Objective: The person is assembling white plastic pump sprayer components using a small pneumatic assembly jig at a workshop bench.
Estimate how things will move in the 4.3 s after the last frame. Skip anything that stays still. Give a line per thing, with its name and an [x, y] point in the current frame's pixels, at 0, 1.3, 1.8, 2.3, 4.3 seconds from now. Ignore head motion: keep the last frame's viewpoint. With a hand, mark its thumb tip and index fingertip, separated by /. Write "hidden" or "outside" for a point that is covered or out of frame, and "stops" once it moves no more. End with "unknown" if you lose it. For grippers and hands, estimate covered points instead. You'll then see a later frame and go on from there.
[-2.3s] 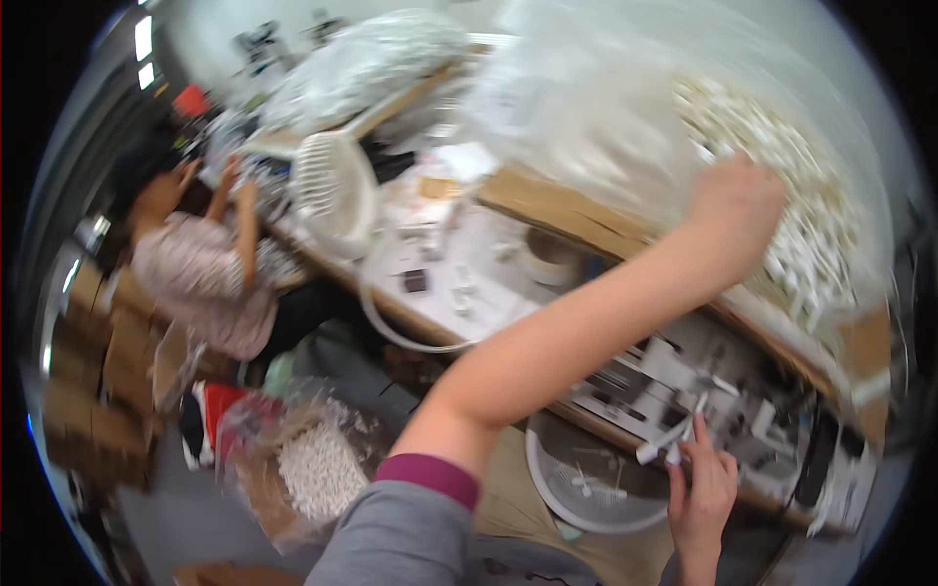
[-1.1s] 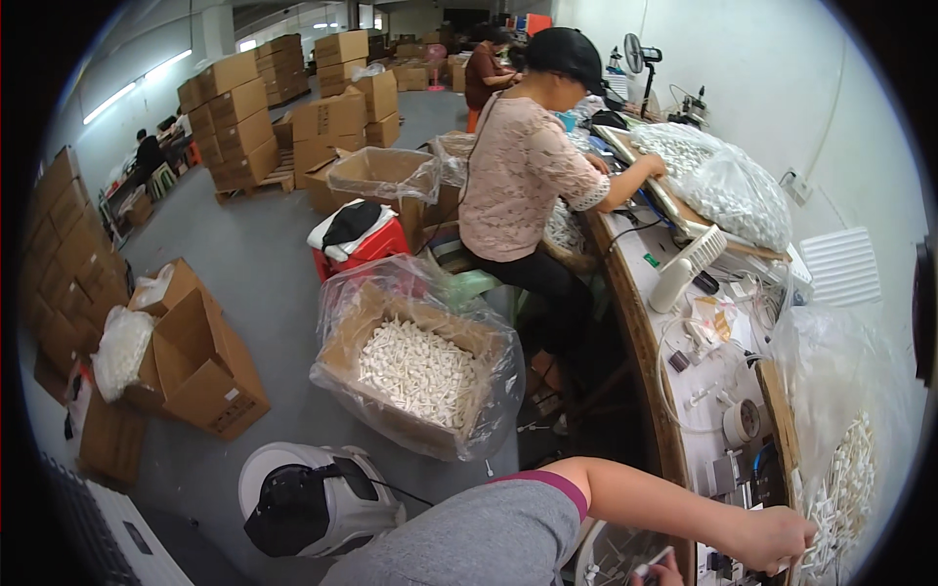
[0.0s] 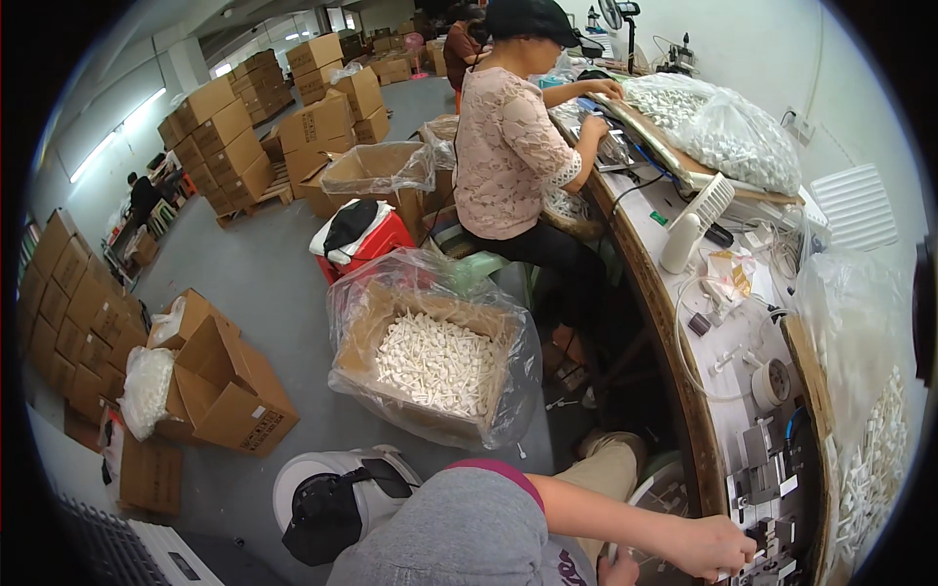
left hand: [709, 580]/[724, 571] [718, 584]/[727, 579] [730, 569]/[736, 560] [733, 570]/[745, 560] [734, 564]/[743, 552]
right hand: [606, 554]/[620, 546] [625, 570]/[631, 562] [828, 557]/[834, 551] [842, 517]/[854, 495] unknown

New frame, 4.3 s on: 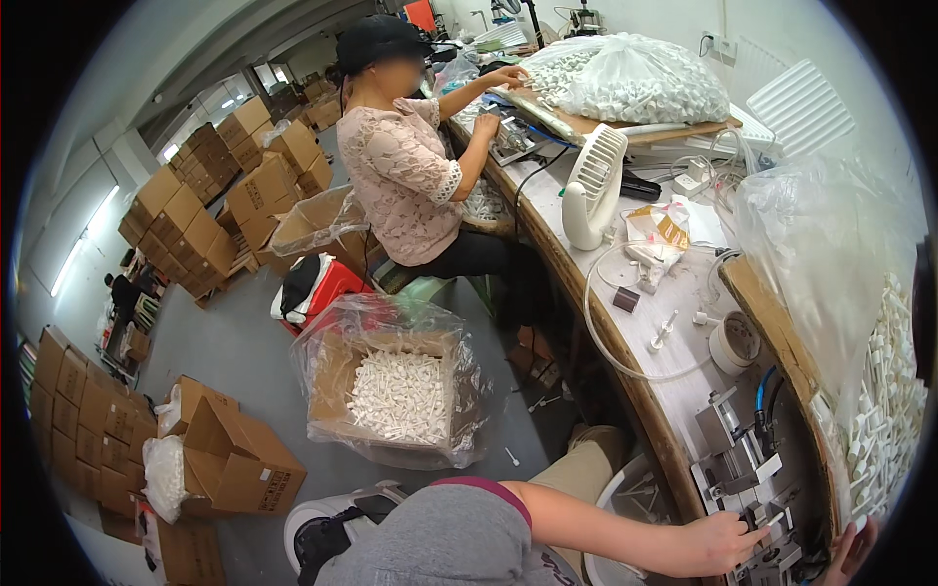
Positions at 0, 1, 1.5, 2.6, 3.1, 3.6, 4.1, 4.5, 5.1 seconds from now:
white plastic stem with cap: hidden [824, 552] [781, 547] [740, 546] hidden hidden hidden hidden hidden
white plastic stem with cap: hidden hidden hidden [788, 514] [756, 514] hidden hidden hidden hidden
white plastic stem with cap: hidden [855, 443] [855, 443] [855, 443] [859, 460] [786, 522] [756, 514] [766, 518] hidden
white plastic stem with cap: hidden hidden hidden hidden hidden [810, 529] [776, 559] [771, 551] [766, 513]
left hand: [729, 559]/[739, 543] [715, 543]/[732, 535] [710, 546]/[732, 538] [759, 531]/[782, 520] [708, 542]/[730, 535] [744, 566]/[786, 524] [709, 547]/[730, 538] [736, 544]/[759, 532] [840, 418]/[849, 406]

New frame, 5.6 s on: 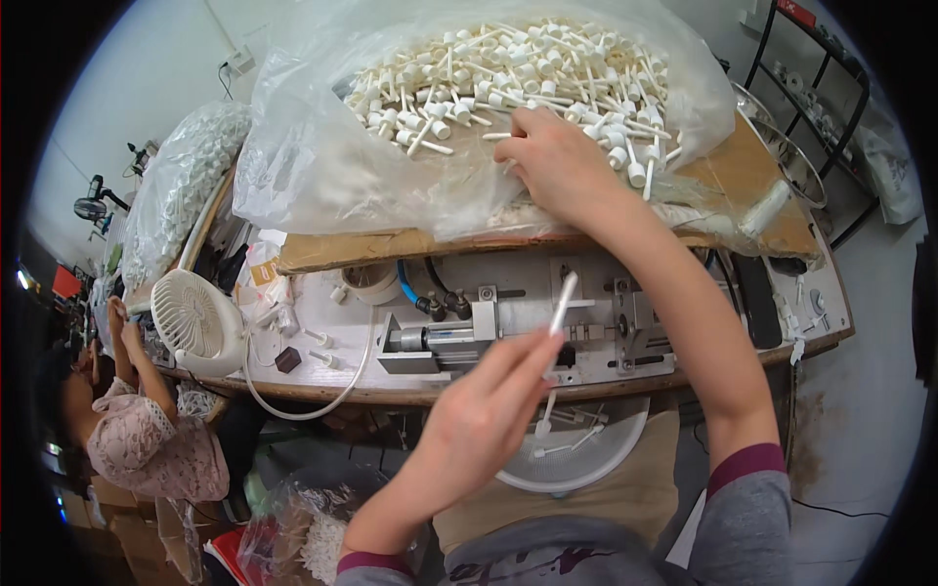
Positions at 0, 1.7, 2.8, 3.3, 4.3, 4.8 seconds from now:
white plastic stem with cap: hidden hidden [527, 421] [594, 441] hidden hidden
white plastic stem with cap: hidden hidden hidden hidden [568, 369] [567, 322]
left hand: [544, 383]/[559, 333] [596, 481]/[589, 450] [543, 501]/[519, 481] [580, 514]/[578, 493] [569, 420]/[564, 389] [562, 392]/[565, 369]
right hand: [515, 160]/[510, 152] [790, 325]/[796, 308] [534, 362]/[527, 360] [611, 386]/[612, 393] [640, 168]/[631, 147] [568, 150]/[531, 130]

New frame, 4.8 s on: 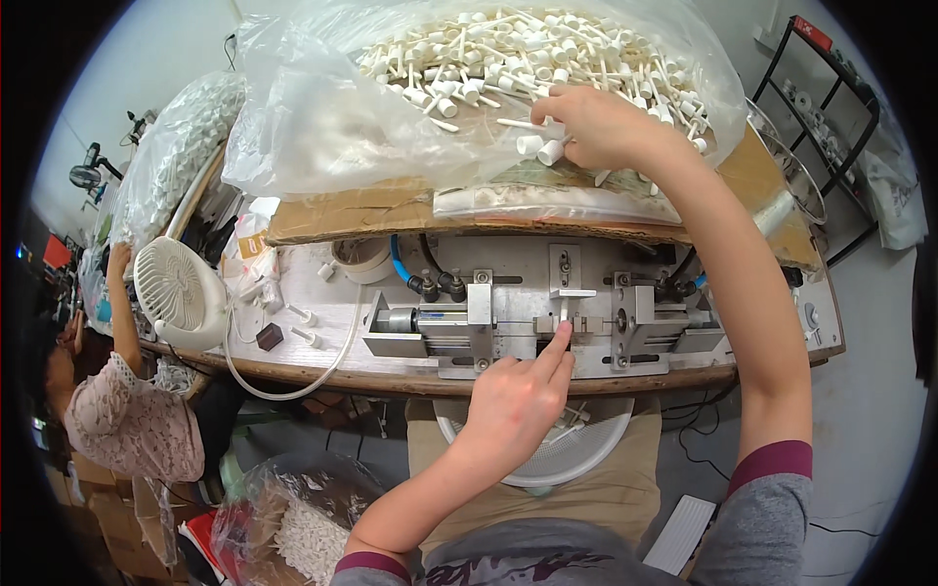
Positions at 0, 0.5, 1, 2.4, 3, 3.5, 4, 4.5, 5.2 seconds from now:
white plastic stem with cap: hidden [561, 108] [607, 280] [545, 423] hidden hidden hidden hidden hidden
white plastic stem with cap: hidden [578, 120] [667, 308] [551, 326] hidden hidden hidden hidden hidden
white plastic stem with cap: hidden [553, 153] [553, 153] hidden [559, 327] [553, 313] [555, 309] hidden hidden
white plastic stem with cap: hidden hidden hidden hidden hidden [574, 139] [626, 115] [546, 222] [552, 324]
white plastic stem with cap: hidden hidden hidden hidden hidden hidden hidden [599, 152] [689, 312]
left hand: [555, 386]/[560, 362] [553, 383]/[557, 360] [572, 387]/[572, 345] [554, 163]/[559, 138] [550, 382]/[558, 347] [552, 384]/[557, 359] [553, 386]/[556, 360] [579, 233]/[563, 185] [537, 393]/[558, 364]
right hand: [576, 139]/[540, 116] [584, 130]/[576, 106] [621, 329]/[610, 285] [564, 392]/[565, 377] [660, 161]/[628, 123] [580, 143]/[575, 115] [607, 106]/[613, 97] [600, 217]/[598, 177] [687, 307]/[672, 299]

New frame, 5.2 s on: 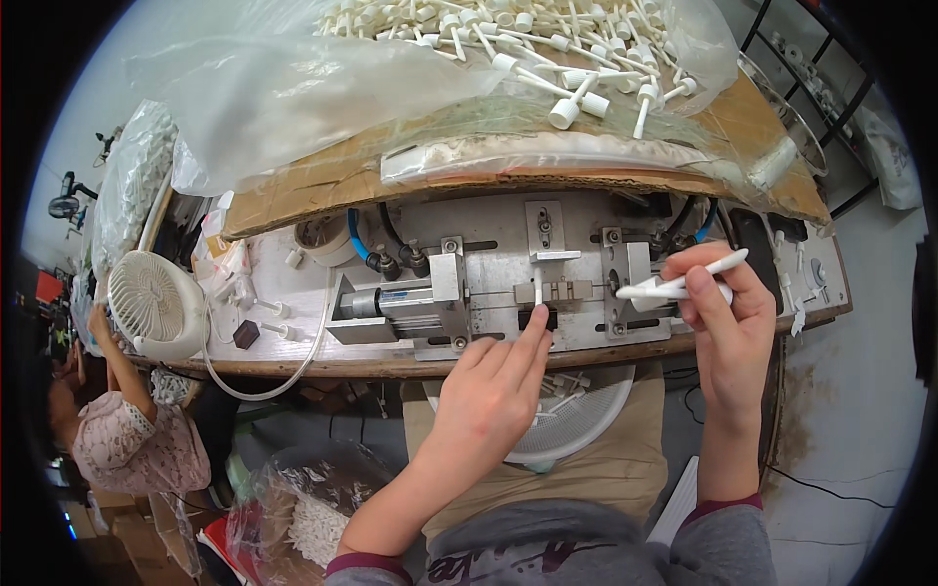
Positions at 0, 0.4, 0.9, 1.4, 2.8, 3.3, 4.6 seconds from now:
white plastic stem with cap: [695, 274] [659, 323] [540, 327] [539, 304] hidden hidden hidden
white plastic stem with cap: [671, 292] [654, 346] [649, 353] [678, 309] [539, 288] [518, 384] hidden
white plastic stem with cap: [572, 103] [572, 103] [572, 103] [572, 103] [578, 90] [521, 193] [539, 289]
left hand: [526, 371]/[547, 337] [525, 365]/[538, 334] [552, 389]/[552, 354] [546, 361]/[542, 331] [589, 120]/[562, 89] [539, 236]/[511, 211] [552, 355]/[548, 329]
right hand: [692, 268]/[674, 258] [664, 301]/[666, 285] [660, 319]/[661, 293] [706, 351]/[688, 298] [556, 366]/[552, 340] [608, 115]/[616, 73] [651, 90]/[625, 63]

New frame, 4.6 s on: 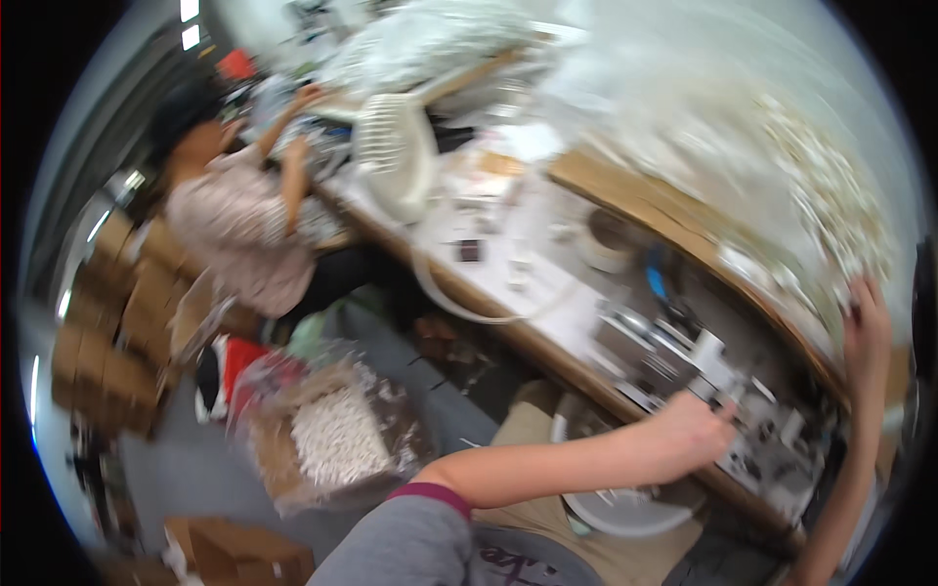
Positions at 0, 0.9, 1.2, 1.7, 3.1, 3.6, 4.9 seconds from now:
white plastic stem with cap: hidden [749, 395] [729, 385] [739, 377] hidden hidden hidden
white plastic stem with cap: hidden [797, 423] [794, 430] [792, 430] [741, 451] [735, 389] hidden
white plastic stem with cap: hidden [810, 403] [781, 440] [783, 445] [761, 471] [774, 464] [737, 409]
left hand: [694, 450]/[706, 430] [727, 453]/[737, 422] [716, 432]/[720, 417] [704, 436]/[705, 428] [702, 505]/[719, 486] [706, 445]/[707, 430] [708, 458]/[737, 422]
right hand: [854, 314]/[853, 285] [792, 419]/[806, 403] [801, 440]/[808, 430] [813, 448]/[811, 434] [787, 455]/[773, 435] [788, 465]/[786, 447] [815, 335]/[818, 323]

